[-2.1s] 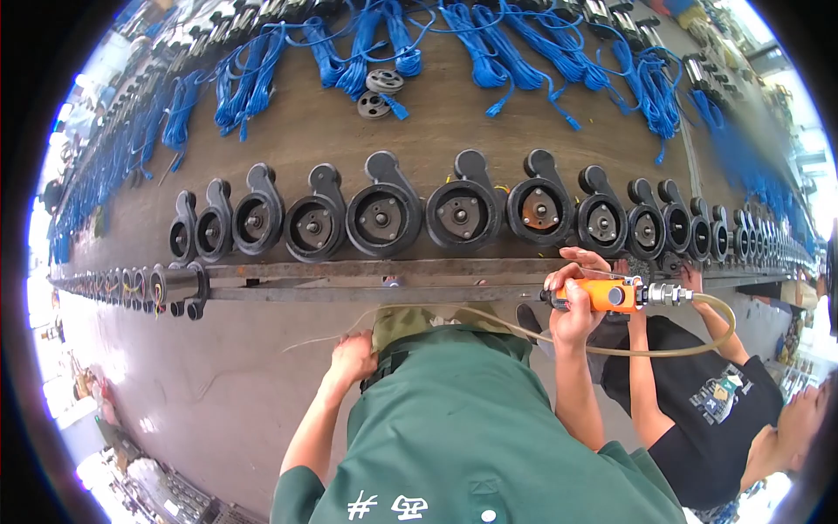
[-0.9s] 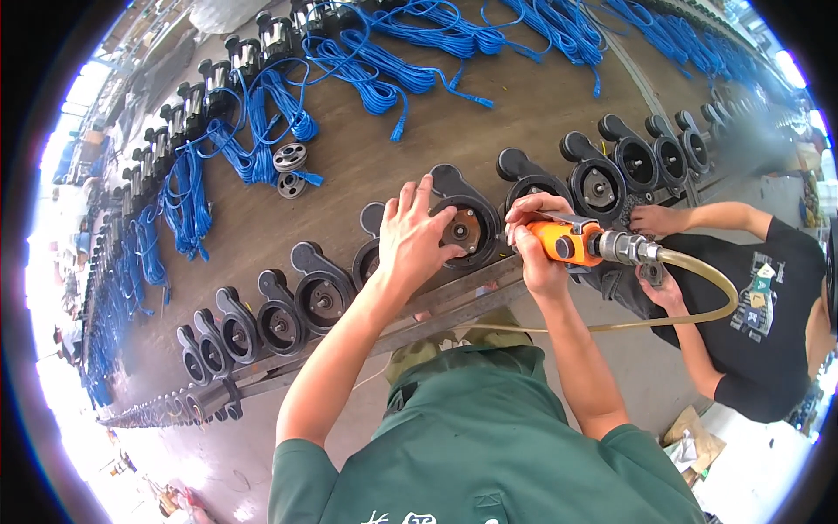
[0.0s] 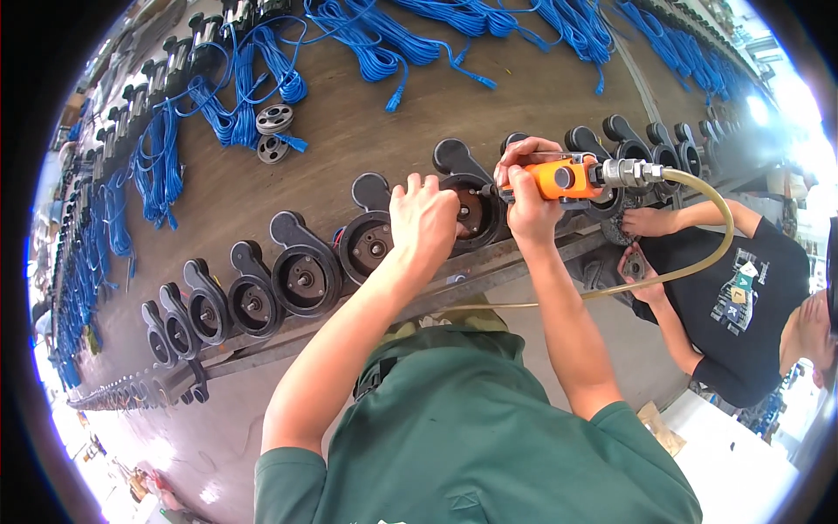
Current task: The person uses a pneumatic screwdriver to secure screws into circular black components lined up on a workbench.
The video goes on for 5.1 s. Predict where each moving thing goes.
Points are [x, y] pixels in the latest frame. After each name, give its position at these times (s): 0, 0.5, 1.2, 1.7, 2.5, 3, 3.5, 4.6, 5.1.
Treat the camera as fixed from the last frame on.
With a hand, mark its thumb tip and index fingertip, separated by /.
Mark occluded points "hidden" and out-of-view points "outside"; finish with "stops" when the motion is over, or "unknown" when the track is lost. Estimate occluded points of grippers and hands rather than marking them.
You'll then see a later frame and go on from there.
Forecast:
orange pneumatic screwdriver with air hose: [567, 178] [565, 174] [536, 151] [537, 153] [567, 201] [563, 198] [555, 209] [556, 160] [560, 158]
right hand: [510, 166]/[522, 147] [509, 163]/[521, 146] [478, 157]/[487, 141] [479, 158]/[484, 143] [508, 198]/[514, 173] [507, 195]/[512, 175] [503, 204]/[505, 186] [504, 160]/[502, 137] [506, 158]/[506, 134]

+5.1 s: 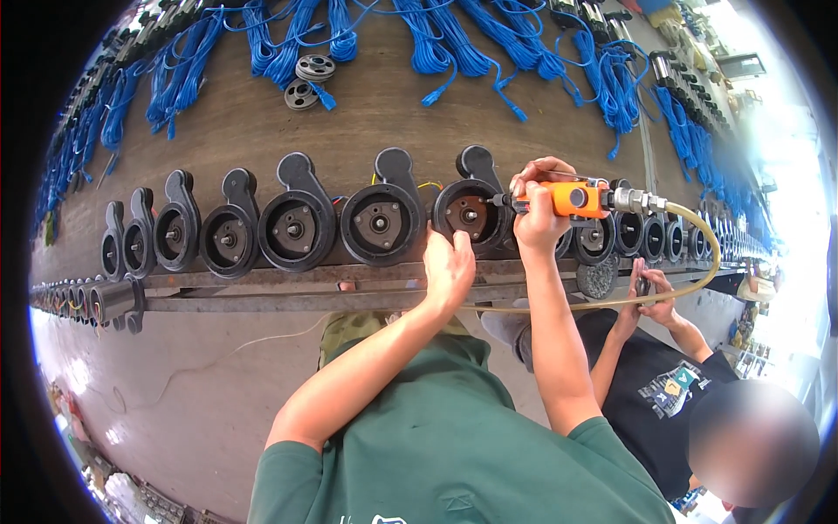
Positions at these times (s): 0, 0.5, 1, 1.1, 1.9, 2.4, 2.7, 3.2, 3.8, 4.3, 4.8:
orange pneumatic screwdriver with air hose: [577, 199] [577, 188] [571, 182] [574, 193] [536, 202] [522, 199] [561, 227] [567, 243] [570, 247] [579, 248] [559, 265]
left hand: [459, 233]/[446, 222] [465, 231]/[443, 220] [460, 228]/[446, 210] [460, 228]/[445, 208] [460, 228]/[439, 205] [460, 227]/[437, 205] [458, 225]/[439, 201] [456, 226]/[445, 209] stops
right hand: [530, 184]/[539, 163] [530, 176]/[536, 157] [522, 176]/[524, 152] [524, 182]/[527, 156] [485, 193]/[488, 171] [470, 194]/[475, 182] [504, 210]/[514, 183] [521, 228]/[529, 207] [522, 229]/[533, 206] [535, 226]/[549, 208] [520, 225]/[537, 220]

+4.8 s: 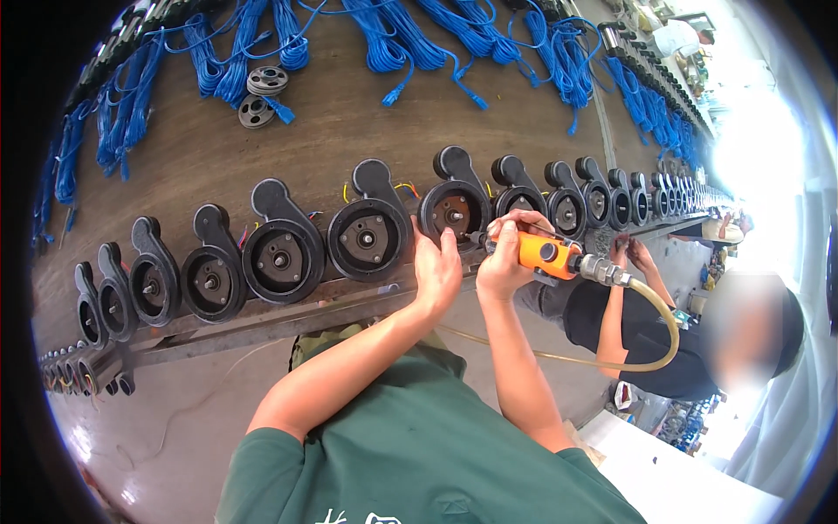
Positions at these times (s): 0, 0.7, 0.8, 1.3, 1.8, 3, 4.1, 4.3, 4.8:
orange pneumatic screwdriver with air hose: [549, 254] [535, 264] [544, 263] [638, 237] [621, 239] [585, 193] [586, 170] stops
left hand: [449, 229]/[425, 212] [447, 250]/[441, 255] [454, 266]/[460, 272] [504, 237]/[500, 204] [508, 233]/[507, 201] [499, 232]/[490, 204] [502, 231]/[494, 214] stops
right hand: [506, 221]/[522, 214] [491, 225]/[501, 215] [495, 234]/[506, 215] [609, 223]/[606, 215] [590, 222]/[597, 211] [551, 194]/[554, 180] [551, 171]/[555, 159] stops

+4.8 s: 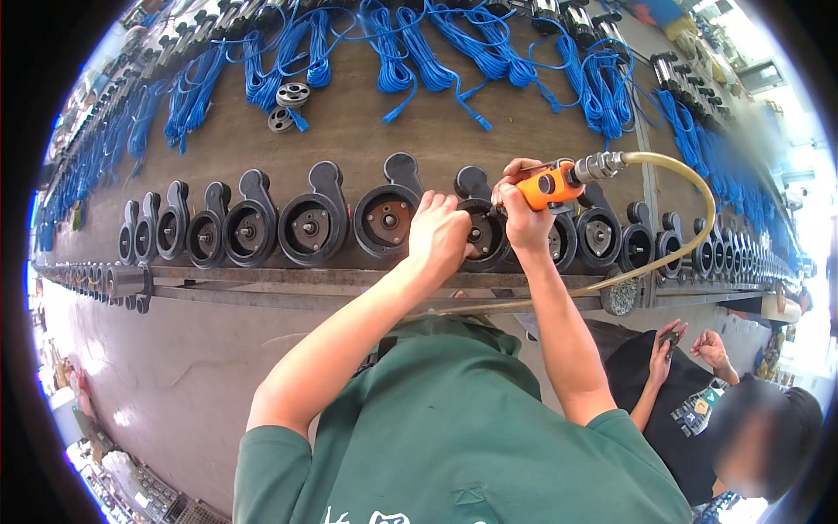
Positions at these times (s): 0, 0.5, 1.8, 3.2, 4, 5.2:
orange pneumatic screwdriver with air hose: [550, 186] [549, 184] [542, 184] [552, 238] [569, 194] [531, 200]
right hand: [505, 184]/[510, 170] [502, 182]/[507, 170] [491, 188]/[497, 168] [499, 234]/[505, 222] [516, 190]/[521, 168] [477, 205]/[476, 183]

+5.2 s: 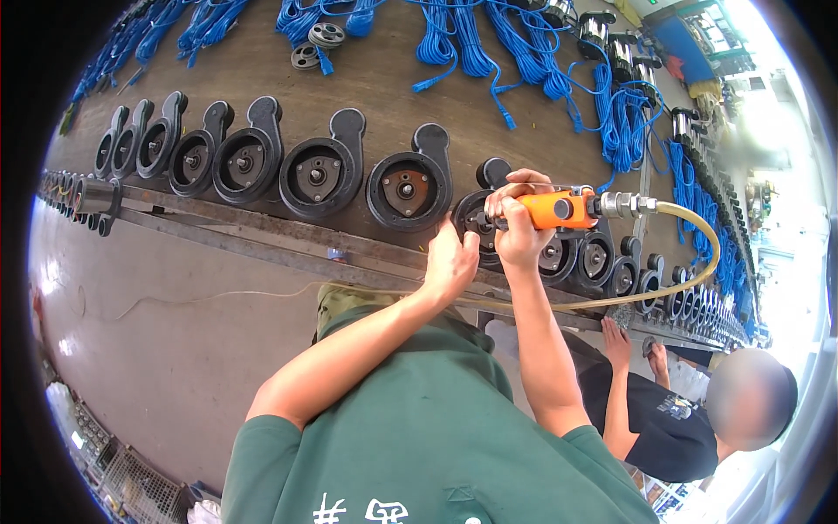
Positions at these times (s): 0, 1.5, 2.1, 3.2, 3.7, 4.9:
orange pneumatic screwdriver with air hose: [562, 210] [581, 244] [568, 261] [626, 336] [632, 304] [622, 249]
left hand: [470, 234]/[454, 211] [467, 229]/[456, 213] [466, 232]/[457, 218] [527, 259]/[534, 233] [527, 262]/[541, 229] [527, 260]/[523, 240]
right hand: [509, 199]/[512, 177] [530, 226]/[536, 200] [518, 238]/[529, 221] [607, 304]/[618, 293] [610, 277]/[610, 274] [591, 229]/[601, 219]

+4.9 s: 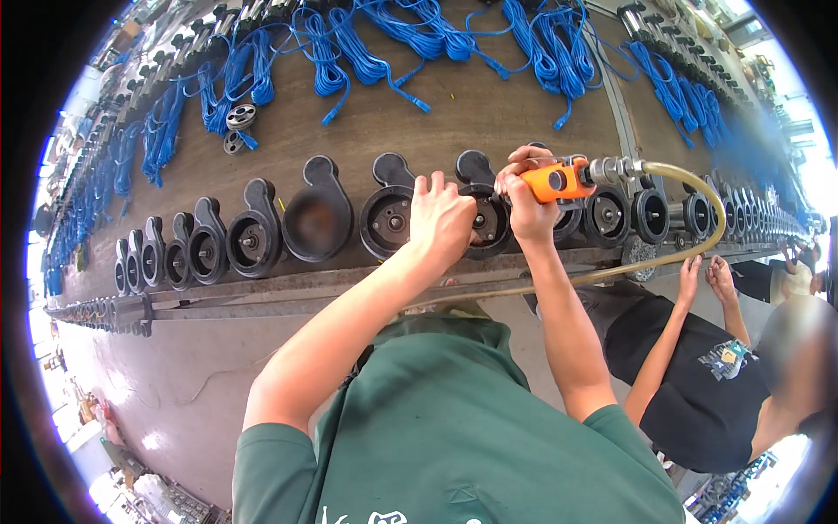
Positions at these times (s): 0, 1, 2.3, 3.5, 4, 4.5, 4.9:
orange pneumatic screwdriver with air hose: [559, 181] [578, 216] [573, 183] [545, 176] [541, 192] [532, 188] [528, 188]
left hand: [472, 236]/[458, 217] [471, 232]/[463, 213] [473, 253]/[450, 183] [469, 254]/[452, 190] stops
right hand: [508, 175]/[516, 159] [525, 208]/[529, 188] [517, 174]/[523, 156] [499, 175]/[499, 162] [488, 192]/[485, 184] [479, 192]/[480, 170] [476, 192]/[478, 173]

